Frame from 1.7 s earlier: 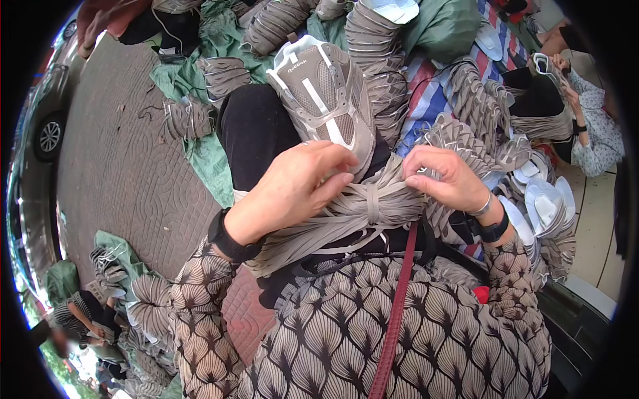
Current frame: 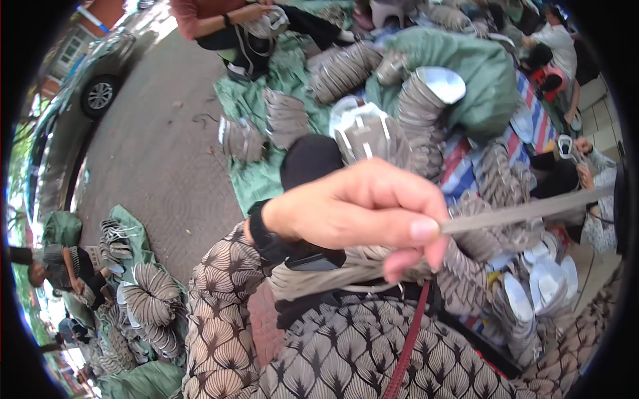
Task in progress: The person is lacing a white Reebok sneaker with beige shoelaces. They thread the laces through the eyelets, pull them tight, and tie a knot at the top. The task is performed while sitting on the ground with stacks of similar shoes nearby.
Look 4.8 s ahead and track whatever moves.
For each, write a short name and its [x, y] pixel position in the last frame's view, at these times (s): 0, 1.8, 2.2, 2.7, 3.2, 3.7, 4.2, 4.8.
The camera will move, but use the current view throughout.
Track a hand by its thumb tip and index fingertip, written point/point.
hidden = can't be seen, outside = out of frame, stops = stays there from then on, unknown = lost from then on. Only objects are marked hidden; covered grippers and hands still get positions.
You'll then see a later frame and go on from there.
grey and white Reebok sneaker upper: [367, 138] [363, 154] [365, 157] [366, 158] [369, 159] stops
beige shoelace: [509, 214] [378, 180] [380, 181] [378, 180] [379, 180] [388, 172] [392, 175] [376, 178]
left hand: [421, 226]/[420, 262] [365, 188]/[363, 180] [368, 184]/[365, 177] [368, 184]/[365, 177] [371, 183]/[366, 179] [342, 176]/[336, 169] [286, 153]/[288, 151] [107, 266]/[110, 263]
right hand: [613, 193]/[616, 189] [395, 176]/[396, 172] [395, 176]/[395, 173] [392, 175]/[392, 172] [389, 176]/[389, 171] [463, 166]/[460, 162] [538, 182]/[535, 180] [592, 267]/[593, 266]

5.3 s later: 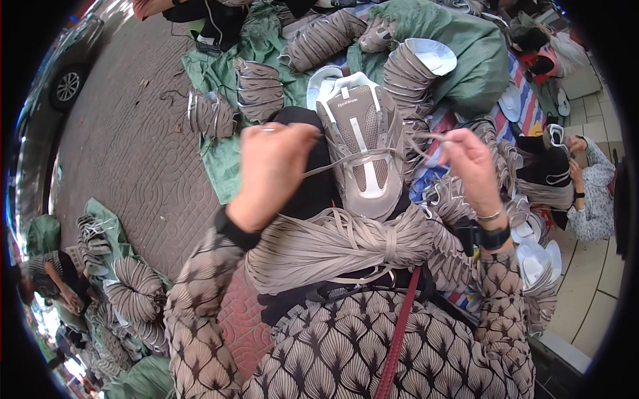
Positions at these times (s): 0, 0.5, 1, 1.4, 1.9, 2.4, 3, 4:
left hand: [305, 141]/[306, 136] [343, 162]/[334, 169] [348, 161]/[340, 165] [345, 164]/[339, 161] [336, 162]/[342, 141] [339, 163]/[340, 143] [346, 160]/[339, 155] [359, 159]/[357, 155]
right hand: [452, 144]/[447, 143] [417, 151]/[415, 148] [395, 155]/[394, 156] [397, 153]/[398, 157] [388, 158]/[391, 158] [389, 148]/[388, 156] [385, 155]/[385, 155] [401, 158]/[395, 140]

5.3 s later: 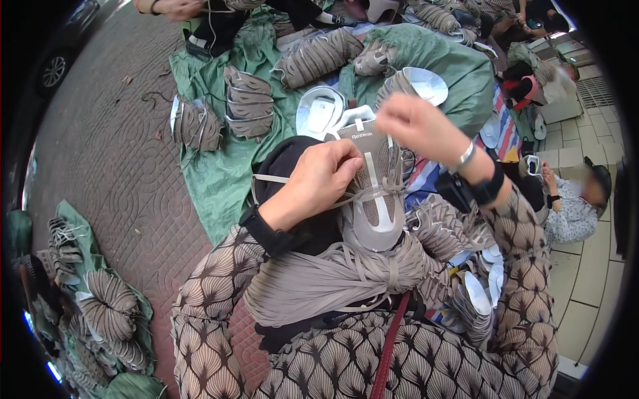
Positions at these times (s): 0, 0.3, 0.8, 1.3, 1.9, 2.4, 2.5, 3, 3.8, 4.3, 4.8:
beige shoelace: [375, 192] [371, 193] [373, 192] [372, 191] [371, 195] [367, 190] [372, 188] [374, 188] [376, 191] [372, 132] [369, 113]
left hand: [358, 162]/[354, 162] [360, 163]/[354, 166] [359, 164]/[353, 166] [322, 74]/[332, 80] [341, 81]/[346, 82] [366, 27]/[377, 29] [398, 15]/[412, 25] outside [339, 211]/[335, 206] [387, 190]/[396, 182] [388, 200]/[395, 180]
right hand: [384, 122]/[379, 120] [393, 186]/[387, 182] [384, 161]/[381, 170] [403, 13]/[386, 18] [350, 95]/[337, 109] outside unknown

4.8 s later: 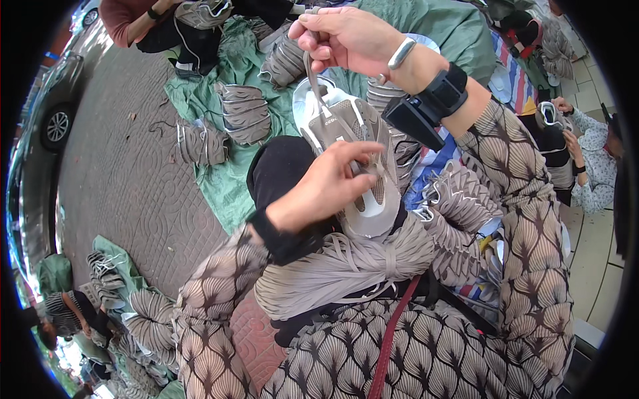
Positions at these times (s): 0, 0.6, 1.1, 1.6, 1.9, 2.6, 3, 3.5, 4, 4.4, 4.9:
beige shoelace: [321, 100] [341, 107] [362, 176] [322, 124] [320, 123] [313, 90] [297, 85] [349, 147] [360, 160] [357, 157] [360, 153]
left hand: [370, 183]/[376, 160] [378, 250]/[392, 221] [340, 168]/[343, 157] [371, 169]/[361, 163] [383, 167]/[375, 168] [340, 172]/[333, 147] [311, 96]/[331, 115] [247, 65]/[288, 71] [90, 245]/[95, 234] [128, 243]/[133, 235] [312, 166]/[314, 147]
right hand: [300, 15]/[294, 33] outside outside [287, 12]/[275, 33] [280, 19]/[269, 41] outside [254, 26]/[266, 33] [374, 138]/[375, 156] [588, 134]/[588, 138] [553, 152]/[546, 145] [394, 147]/[389, 150]

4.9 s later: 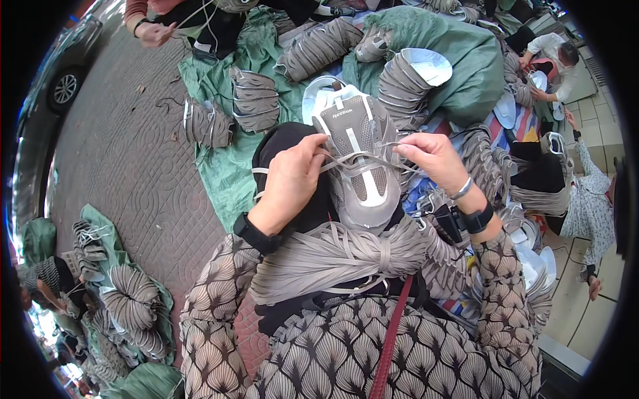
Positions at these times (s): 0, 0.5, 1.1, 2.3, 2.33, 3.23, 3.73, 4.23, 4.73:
beige shoelace: [361, 157] [361, 157] [363, 158] [359, 163] [360, 164] [362, 171] [364, 187] [374, 183] [366, 96]
left hand: [320, 154]/[325, 136] [333, 161]/[326, 160] [332, 166]/[326, 167] [329, 167]/[331, 159] [331, 168]/[330, 160] [322, 46]/[324, 52] outside/[310, 3] outside [376, 159]/[364, 150]
right hand: [400, 148]/[395, 150] [395, 147]/[392, 149] [394, 146]/[394, 148] [390, 151]/[387, 140] [390, 154]/[389, 144] [336, 18]/[329, 27] outside outside outside

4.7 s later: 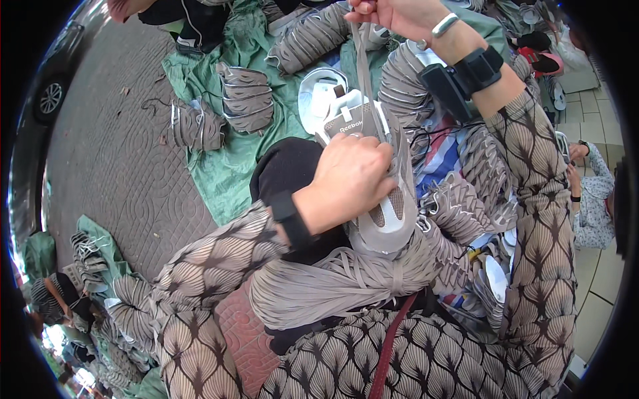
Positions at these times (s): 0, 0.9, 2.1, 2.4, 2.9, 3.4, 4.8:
beige shoelace: [367, 90] [379, 101] [382, 179] [378, 177] [370, 166] [381, 183] [381, 184]
left hand: [388, 180]/[375, 170] [378, 186]/[382, 175] [243, 10]/[275, 10] [87, 188]/[98, 176] [208, 198]/[208, 187] [343, 191]/[331, 187] [347, 184]/[336, 189]
right hand: outside outside [514, 74]/[518, 90] [577, 138]/[578, 144] [517, 142]/[508, 137] [424, 158]/[423, 157] [409, 166]/[414, 159]

